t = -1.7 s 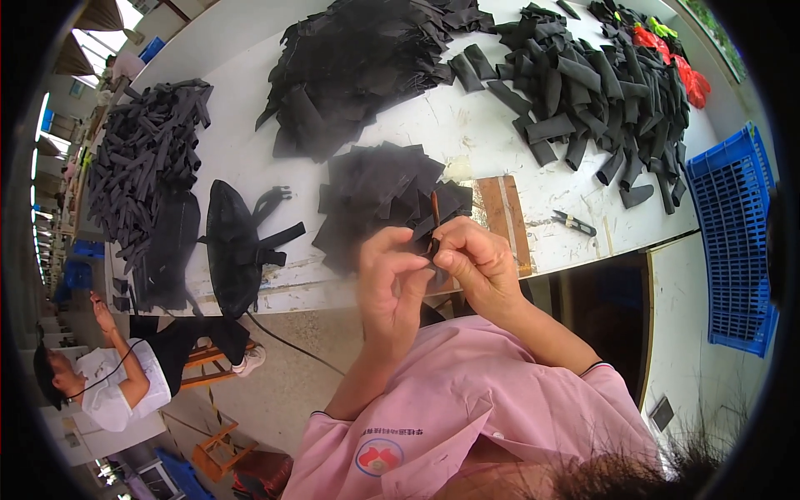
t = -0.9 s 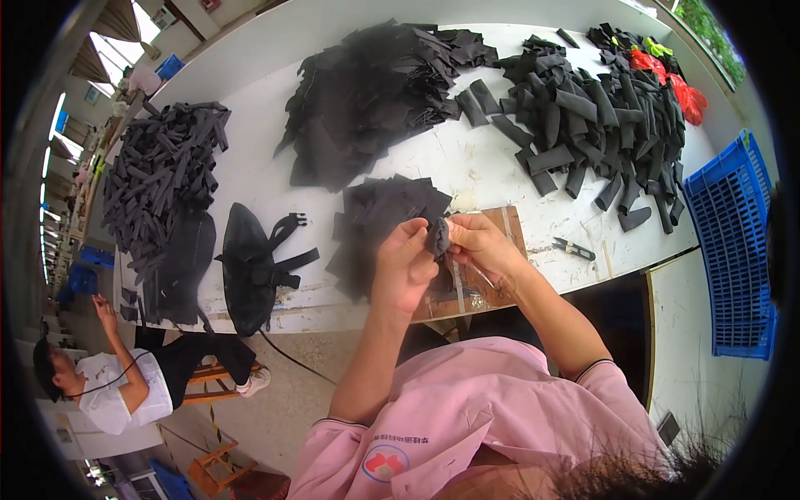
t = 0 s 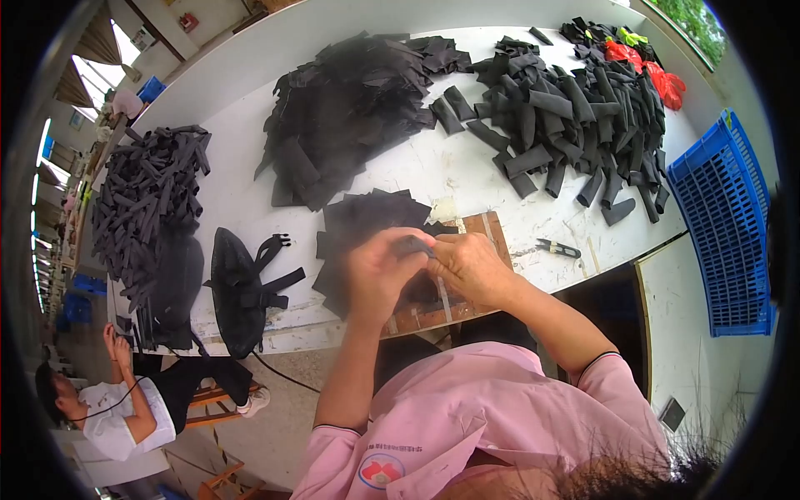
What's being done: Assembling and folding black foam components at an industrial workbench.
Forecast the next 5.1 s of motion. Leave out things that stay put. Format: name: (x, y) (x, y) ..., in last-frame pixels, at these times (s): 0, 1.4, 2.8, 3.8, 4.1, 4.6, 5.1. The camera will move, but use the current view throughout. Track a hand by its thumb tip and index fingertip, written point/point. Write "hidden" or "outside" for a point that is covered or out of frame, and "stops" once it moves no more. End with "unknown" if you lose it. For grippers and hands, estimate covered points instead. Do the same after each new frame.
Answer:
black fabric sleeve: (414, 247) (425, 245) (406, 245) (519, 153) stops
black fabric sleeve: hidden hidden hidden (372, 288) (410, 306) (453, 347) (418, 310)
left hand: (423, 255)/(420, 242) (431, 244)/(429, 234) (392, 243)/(390, 223) (343, 258)/(342, 255) (391, 316)/(392, 308) (422, 330)/(421, 323) (411, 315)/(406, 311)
right hand: (423, 267)/(442, 265) (423, 271)/(430, 266) (424, 257)/(442, 264) (422, 298)/(425, 305) (417, 302)/(409, 293) (439, 342)/(451, 329) (424, 315)/(425, 305)

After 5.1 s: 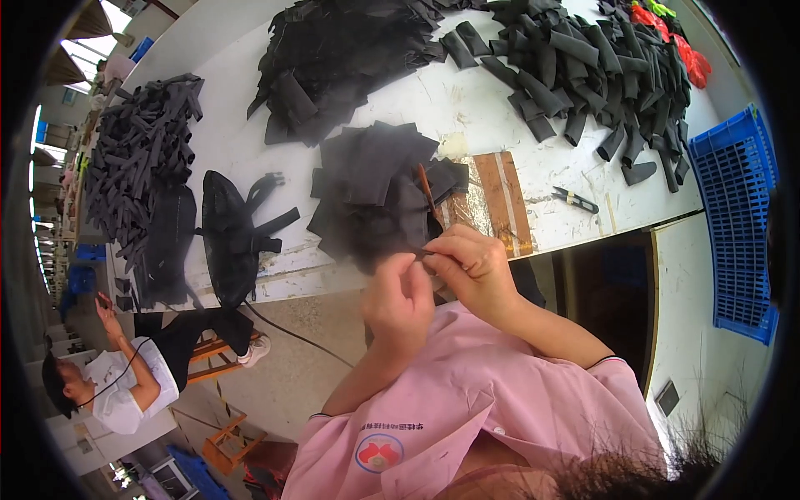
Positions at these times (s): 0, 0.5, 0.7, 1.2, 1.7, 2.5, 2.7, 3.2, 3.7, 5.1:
black fabric sleeve: (421, 255) (416, 247) (413, 243) (427, 243) (418, 177) (403, 176) (418, 182) (423, 187) (430, 186) (411, 203)
left hand: (413, 260)/(409, 255) (397, 249)/(390, 230) (414, 258)/(403, 230) (412, 241)/(412, 234) (387, 163)/(407, 144) (378, 169)/(391, 150) (406, 182)/(400, 159) (407, 195)/(402, 187) (446, 193)/(439, 182) (382, 180)/(384, 168)
right hand: (428, 261)/(430, 250) (427, 253)/(428, 259) (431, 236)/(433, 249) (436, 234)/(440, 237) (421, 149)/(427, 176) (417, 162)/(428, 184) (422, 164)/(429, 187) (422, 202)/(447, 191) (432, 207)/(449, 205) (422, 210)/(444, 202)

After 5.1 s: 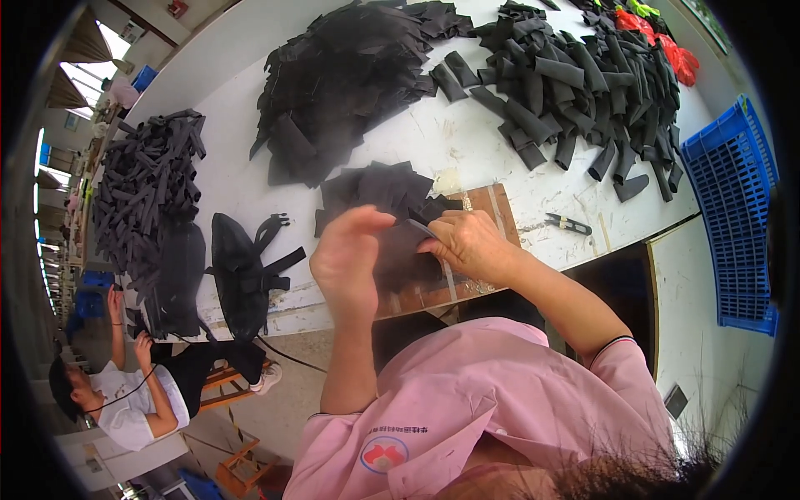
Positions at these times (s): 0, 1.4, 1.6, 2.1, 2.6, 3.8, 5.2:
black fabric sleeve: hidden hidden hidden hidden (387, 275) (415, 281) (426, 305)
left hand: (377, 232)/(378, 221) (373, 245)/(371, 238) (366, 237)/(364, 235) (377, 237)/(373, 228) (355, 245)/(356, 249) (408, 276)/(402, 272) (412, 316)/(412, 298)
right hand: (418, 251)/(438, 241) (464, 238)/(453, 271) (450, 256)/(446, 284) (434, 275)/(438, 293) (412, 289)/(422, 281) (419, 273)/(418, 276) (433, 273)/(434, 284)

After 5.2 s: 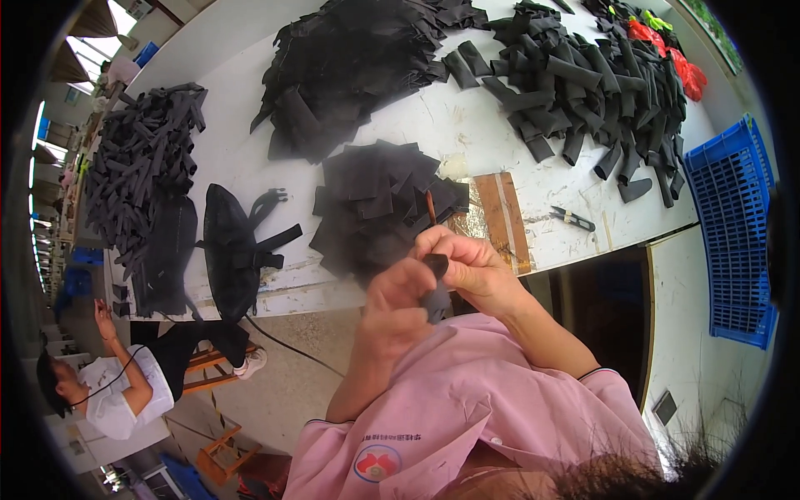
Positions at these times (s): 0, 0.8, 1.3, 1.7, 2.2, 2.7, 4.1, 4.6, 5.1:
black fabric sleeve: (434, 285) (410, 224) (440, 215) (431, 210) (425, 214) (438, 208) (415, 228) (405, 226) (418, 228)
left hand: (419, 296)/(420, 276) (372, 202)/(397, 171) (418, 226)/(423, 205) (405, 202)/(405, 188) (415, 217)/(412, 203) (451, 216)/(448, 201) (378, 196)/(388, 188) (384, 204)/(393, 185) (408, 199)/(414, 185)
right hand: (443, 252)/(442, 265) (435, 190)/(444, 211) (436, 194)/(441, 213) (433, 187)/(435, 203) (427, 229)/(450, 222) (436, 228)/(440, 227) (440, 237)/(448, 241) (436, 221)/(445, 214) (435, 234)/(455, 232)

